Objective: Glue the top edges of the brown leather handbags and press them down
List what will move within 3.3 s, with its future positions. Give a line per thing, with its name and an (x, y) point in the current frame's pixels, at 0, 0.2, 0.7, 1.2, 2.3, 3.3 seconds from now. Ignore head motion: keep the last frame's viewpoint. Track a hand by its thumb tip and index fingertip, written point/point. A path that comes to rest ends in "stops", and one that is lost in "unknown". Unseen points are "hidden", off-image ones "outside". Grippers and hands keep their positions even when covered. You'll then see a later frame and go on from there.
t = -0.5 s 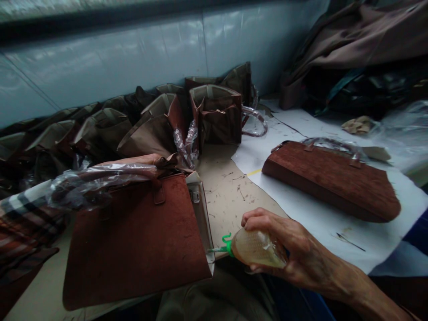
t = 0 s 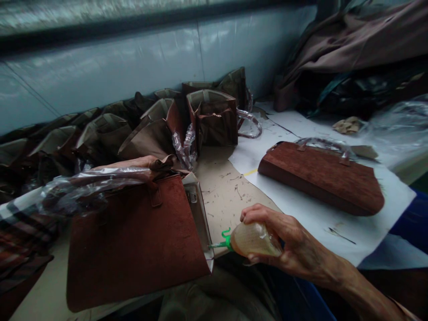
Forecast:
glue bottle with green nozzle: (251, 241) (253, 242) (250, 232) (237, 219) (240, 225) (242, 227)
brown leather handbag with open sides: hidden (135, 231) (151, 231) (154, 233) (153, 237) (153, 248)
right hand: (245, 258)/(243, 227) (248, 260)/(245, 225) (242, 240)/(245, 215) (229, 222)/(234, 207) (234, 229)/(237, 213) (237, 233)/(238, 215)

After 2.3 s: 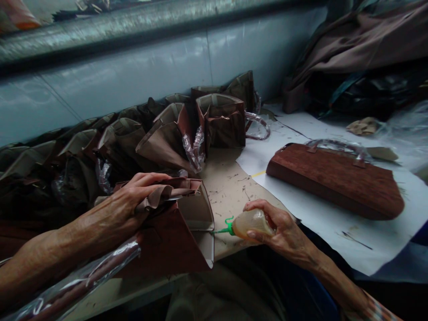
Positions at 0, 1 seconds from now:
brown leather handbag with open sides: (166, 232) (167, 241)
left hand: (156, 200)/(176, 192) (154, 221)/(174, 208)

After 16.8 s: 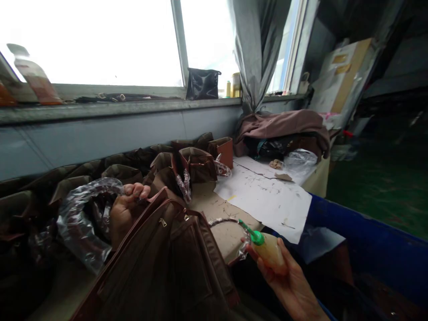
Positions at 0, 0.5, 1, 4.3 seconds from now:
glue bottle with green nozzle: (269, 251) (244, 199) (189, 220) hidden
brown leather handbag with open sides: (167, 267) (161, 259) (156, 252) hidden
right hand: (271, 237)/(262, 238) (249, 183)/(240, 192) (194, 191)/(181, 201) unknown

